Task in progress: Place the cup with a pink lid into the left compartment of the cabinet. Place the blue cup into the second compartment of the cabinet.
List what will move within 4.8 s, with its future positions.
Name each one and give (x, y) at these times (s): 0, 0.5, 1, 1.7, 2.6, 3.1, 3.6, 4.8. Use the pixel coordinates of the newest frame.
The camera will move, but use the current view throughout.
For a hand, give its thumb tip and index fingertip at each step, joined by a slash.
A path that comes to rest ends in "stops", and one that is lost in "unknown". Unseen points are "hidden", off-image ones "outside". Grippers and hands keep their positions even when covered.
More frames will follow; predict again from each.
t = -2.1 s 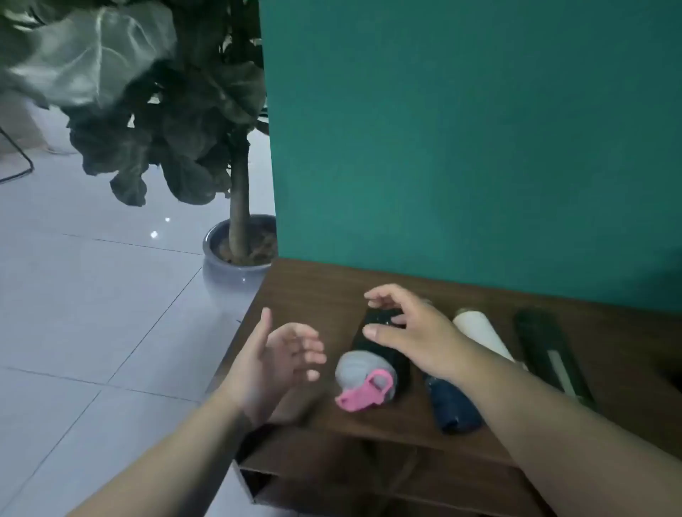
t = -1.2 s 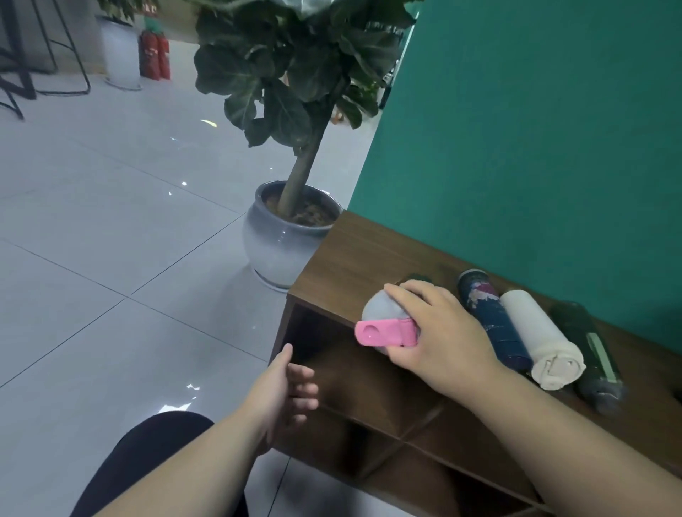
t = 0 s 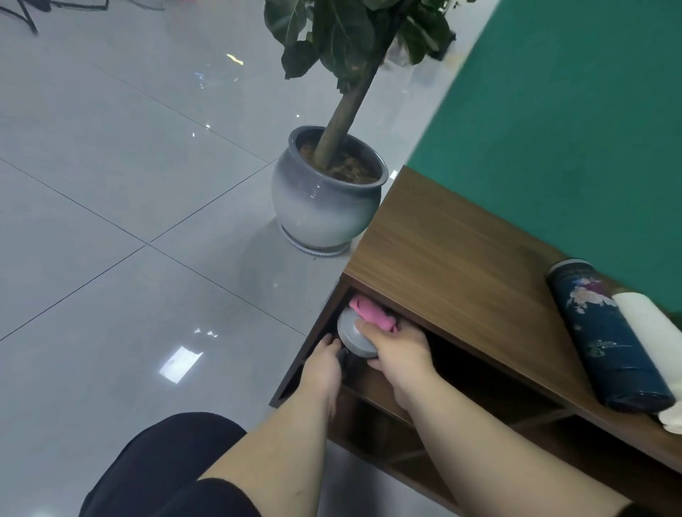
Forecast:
blue floral thermos cup: (605, 336) (605, 336) (605, 336) (598, 342) (486, 462) (454, 391) stops
left hand: (343, 337)/(335, 330) (342, 332)/(330, 329) (390, 367)/(395, 383) (435, 391)/(445, 408) (438, 421)/(445, 451) (429, 380)/(434, 389) (435, 379)/(451, 384) (463, 419)/(463, 428)
right hand: (358, 328)/(374, 326) (352, 311)/(358, 324) (484, 381)/(487, 348) (586, 388)/(616, 357) (477, 499)/(497, 452) (442, 385)/(465, 371) (446, 376)/(460, 383) outside

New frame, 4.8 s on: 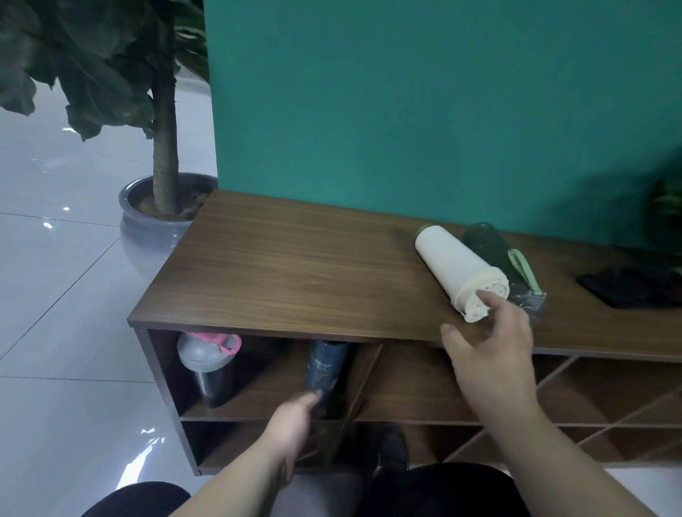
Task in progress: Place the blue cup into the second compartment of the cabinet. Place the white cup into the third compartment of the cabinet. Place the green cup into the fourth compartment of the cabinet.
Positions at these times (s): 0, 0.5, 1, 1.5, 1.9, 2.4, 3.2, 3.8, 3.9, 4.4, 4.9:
white lidded tumbler: (461, 272) (452, 275) (494, 406) (435, 449) (414, 382) (394, 374) (401, 373) stops
translucent green bottle with strap: (503, 269) (503, 269) (503, 269) (503, 269) (503, 269) (503, 269) (503, 269) (562, 306) (584, 342) (488, 430) (470, 399)
left hand: (321, 394)/(329, 401) (342, 429)/(344, 431) (368, 413)/(385, 415) (400, 435)/(408, 436) (399, 385)/(410, 399) (382, 370)/(397, 384) (439, 400)/(451, 419) (444, 397)/(461, 412) (445, 395)/(463, 410) (464, 416)/(474, 435) (451, 402)/(456, 410)
right hand: (443, 327)/(467, 296) (438, 310)/(486, 270) (529, 444)/(567, 362) (442, 470)/(471, 402) (415, 375)/(436, 355) (388, 354)/(396, 362) (560, 312)/(620, 300) (636, 345)/outside (680, 384)/outside (531, 453)/(576, 400) (487, 395)/(509, 377)

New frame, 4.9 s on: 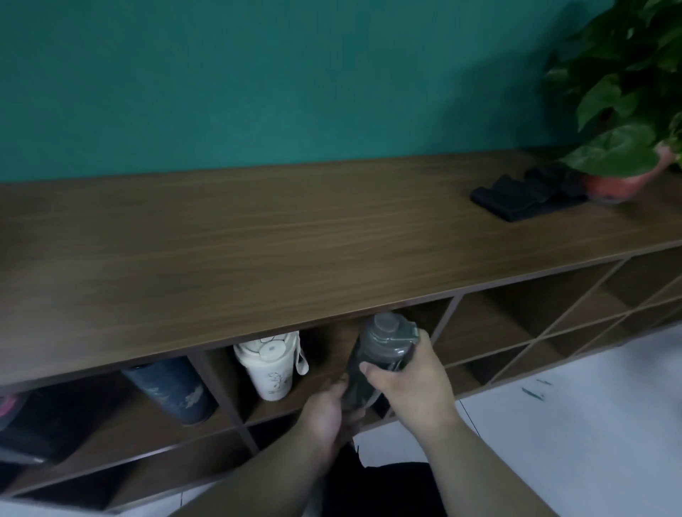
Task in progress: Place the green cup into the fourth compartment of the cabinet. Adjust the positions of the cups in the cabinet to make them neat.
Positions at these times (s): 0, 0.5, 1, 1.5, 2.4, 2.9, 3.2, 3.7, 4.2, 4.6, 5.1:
translucent green bottle with strap: (377, 360) (378, 337) (376, 338) (378, 335) (376, 333) (374, 341) stops
left hand: (344, 376)/(357, 380) (354, 332)/(357, 333) (349, 337)/(333, 327) (365, 328)/(359, 312) (369, 340)/(361, 324) (292, 405)/(302, 396) (236, 381)/(238, 372) (239, 359)/(274, 357) (240, 368)/(263, 358) (98, 414)/(133, 405) (106, 384)/(133, 368)
right hand: (361, 369)/(388, 340) (360, 332)/(386, 308) (381, 338)/(388, 303) (380, 343)/(378, 309) (375, 345)/(378, 311) (340, 405)/(340, 385) (281, 383)/(286, 328) (273, 381)/(271, 330) (257, 385)/(291, 330) (159, 490)/(188, 412) (123, 439)/(161, 359)

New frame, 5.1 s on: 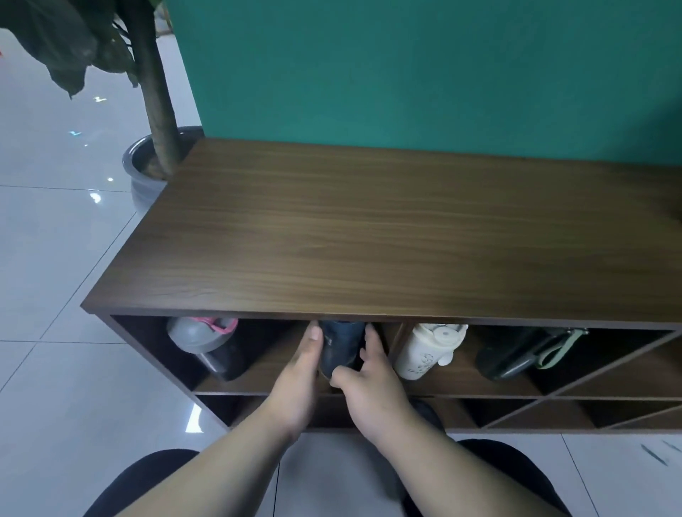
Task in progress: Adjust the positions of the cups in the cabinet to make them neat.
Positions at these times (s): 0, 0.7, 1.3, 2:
dark shaker cup with gray and pink lid: (210, 346) (210, 346) (222, 342) (232, 345)
left hand: (316, 329)/(340, 321) (302, 344)/(310, 334) (174, 343)/(202, 328) (176, 325)/(219, 322)
right hand: (333, 380)/(347, 319) (305, 404)/(311, 371) (213, 359)/(202, 356) (192, 393)/(219, 312)

